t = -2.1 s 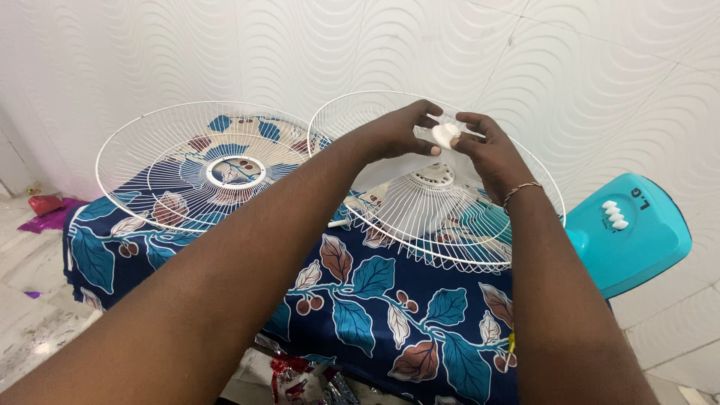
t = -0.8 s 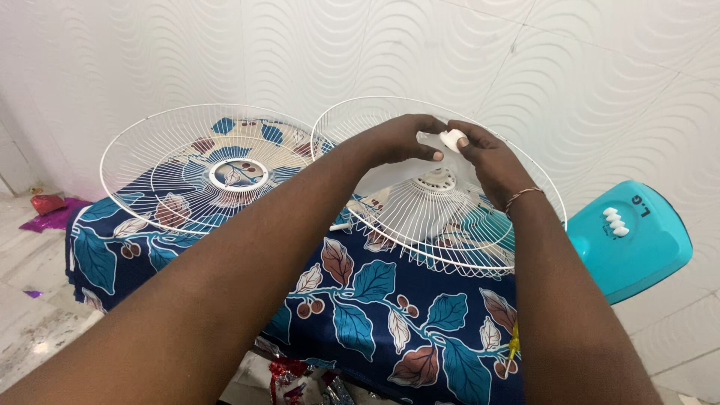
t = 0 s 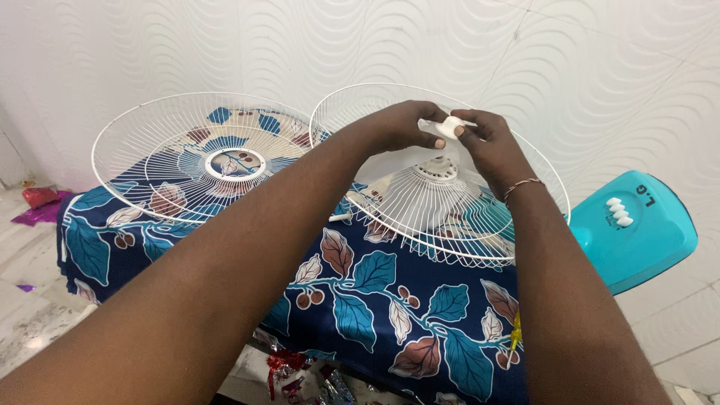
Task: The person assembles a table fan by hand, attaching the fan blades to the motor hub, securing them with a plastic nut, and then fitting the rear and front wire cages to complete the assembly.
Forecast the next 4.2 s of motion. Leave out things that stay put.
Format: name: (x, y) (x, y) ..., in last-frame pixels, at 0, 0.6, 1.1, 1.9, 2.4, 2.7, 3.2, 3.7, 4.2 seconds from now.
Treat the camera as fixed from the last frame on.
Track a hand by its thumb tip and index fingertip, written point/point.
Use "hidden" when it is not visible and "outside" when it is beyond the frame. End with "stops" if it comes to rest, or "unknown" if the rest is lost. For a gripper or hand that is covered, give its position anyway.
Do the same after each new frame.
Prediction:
right hand: (454, 131)/(453, 117) (459, 135)/(472, 117) (463, 133)/(475, 115) (463, 132)/(474, 120) (460, 134)/(469, 121) (462, 134)/(469, 122) (460, 134)/(470, 125) (459, 135)/(474, 124) (460, 127)/(465, 120)

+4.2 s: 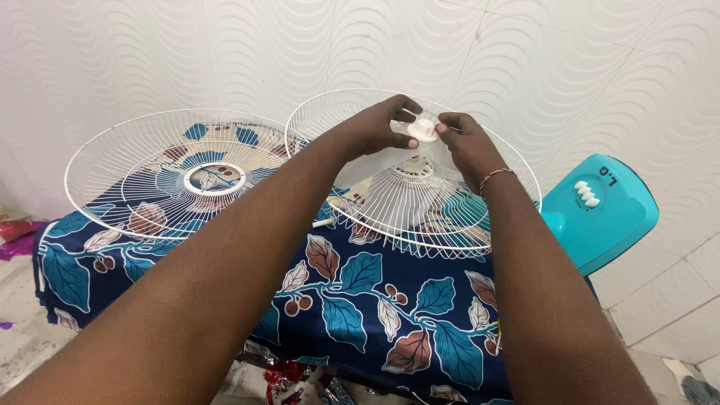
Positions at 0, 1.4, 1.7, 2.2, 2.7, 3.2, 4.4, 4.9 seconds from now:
left hand: (415, 148)/(417, 113) (421, 143)/(415, 111) (410, 130)/(403, 133) (407, 137)/(408, 124) (405, 131)/(406, 118) (415, 150)/(396, 113) (414, 164)/(389, 117) (427, 171)/(400, 132)
right hand: (433, 124)/(439, 118) (413, 126)/(441, 138) (415, 118)/(442, 137) (416, 122)/(449, 139) (417, 117)/(437, 124) (416, 117)/(441, 136) (417, 113)/(434, 126) (429, 119)/(441, 132)

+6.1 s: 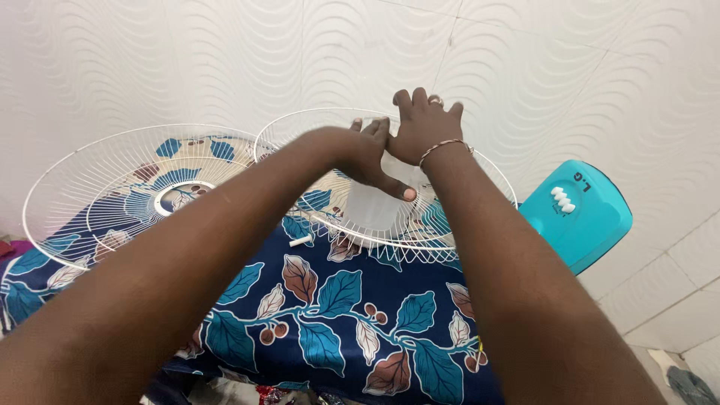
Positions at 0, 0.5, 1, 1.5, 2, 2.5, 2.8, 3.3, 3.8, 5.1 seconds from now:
translucent fan blade: (394, 164) (385, 169) (384, 167) (391, 157) (393, 154) (397, 172) (389, 199) (396, 153) (395, 152) (391, 149)
left hand: (408, 201)/(385, 133) (371, 195)/(372, 124) (366, 185)/(367, 124) (336, 167)/(374, 132) (358, 176)/(367, 138) (421, 197)/(388, 130) (421, 195)/(387, 132) (388, 185)/(391, 137) (370, 181)/(388, 128) (351, 152)/(371, 144)
right hand: (386, 134)/(400, 103) (390, 141)/(403, 147) (390, 150)/(415, 151) (388, 126)/(409, 141) (384, 121)/(412, 141) (400, 138)/(414, 148) (400, 135)/(413, 147) (396, 122)/(414, 137) stops

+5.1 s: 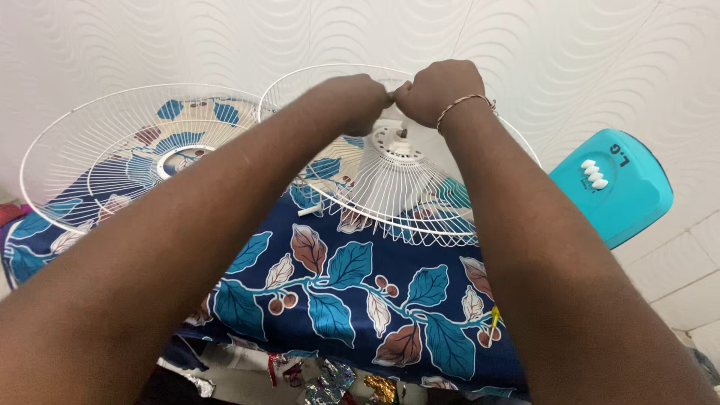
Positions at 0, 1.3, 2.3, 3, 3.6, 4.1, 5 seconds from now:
white plastic blade nut: hidden (414, 102) (393, 116) stops
translucent fan blade: (403, 117) (410, 117) (390, 134) stops
table fan with teal base and rear cage: (398, 146) (398, 146) (398, 146) (408, 177) (414, 163) stops
left hand: (360, 119)/(382, 111) (365, 139)/(380, 93) (330, 173)/(316, 190) (371, 236)/(352, 241) (334, 223)/(328, 199) (352, 186)/(352, 177) (367, 189)/(368, 186)
right hand: (407, 87)/(433, 107) (413, 105)/(443, 105) (405, 284)/(414, 295) (367, 211)/(378, 180) (390, 213)/(395, 195) (394, 216)/(398, 200) (397, 215)/(398, 195)

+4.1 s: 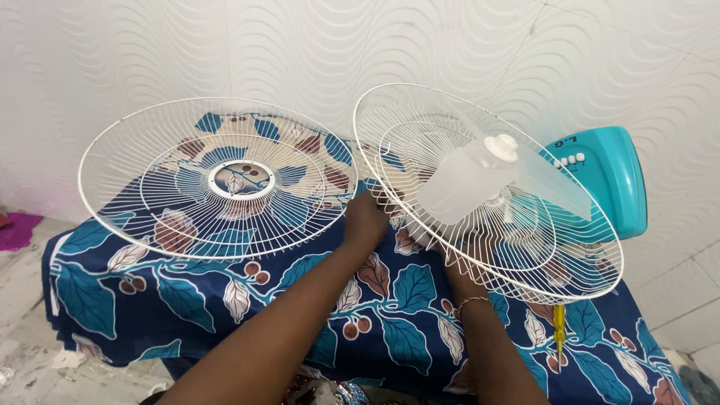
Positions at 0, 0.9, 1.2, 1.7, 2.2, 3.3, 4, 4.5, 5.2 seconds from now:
table fan with teal base and rear cage: (484, 194) (481, 194) (482, 201) (505, 192) (561, 213) (581, 243) (539, 217) (512, 205) (512, 206)
small white plastic pin knob: hidden hidden hidden (430, 227) (438, 257) (475, 279) (446, 264) (437, 259) (439, 257)
left hand: (389, 208)/(388, 199) (402, 212)/(402, 208) (406, 220)/(408, 214) (428, 236)/(427, 222) (439, 272)/(434, 253) (482, 303)/(482, 280) (451, 271)/(452, 258) (445, 266)/(439, 251) (446, 267)/(441, 250)
right hand: (433, 241)/(437, 225) (436, 240)/(438, 220) (441, 238)/(442, 217) (478, 245)/(483, 223) (519, 260)/(541, 237) (551, 289)/(535, 253) (507, 267)/(508, 249) (493, 252)/(501, 232) (487, 254)/(510, 225)

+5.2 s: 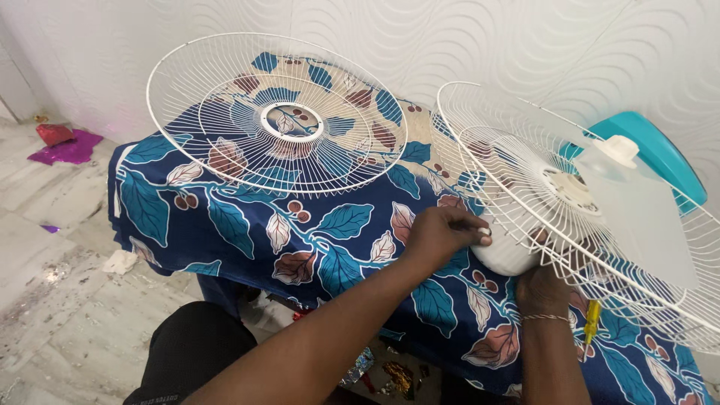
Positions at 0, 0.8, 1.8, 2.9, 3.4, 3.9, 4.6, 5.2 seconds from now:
table fan with teal base and rear cage: (570, 191) (571, 193) (571, 192) (562, 187) (558, 185) (557, 180) (558, 187) (550, 185)
left hand: (488, 242)/(485, 227) (485, 240)/(486, 230) (480, 237)/(483, 231) (477, 232)/(479, 232) (480, 229)/(475, 223) (485, 240)/(477, 230) (486, 239)/(481, 215) (485, 227)/(467, 223)
right hand: (534, 236)/(561, 213) (540, 238)/(561, 214) (539, 237)/(563, 215) (535, 233)/(561, 214) (531, 233)/(564, 216) (523, 231)/(556, 214) (516, 226)/(551, 209) (513, 224)/(523, 212)

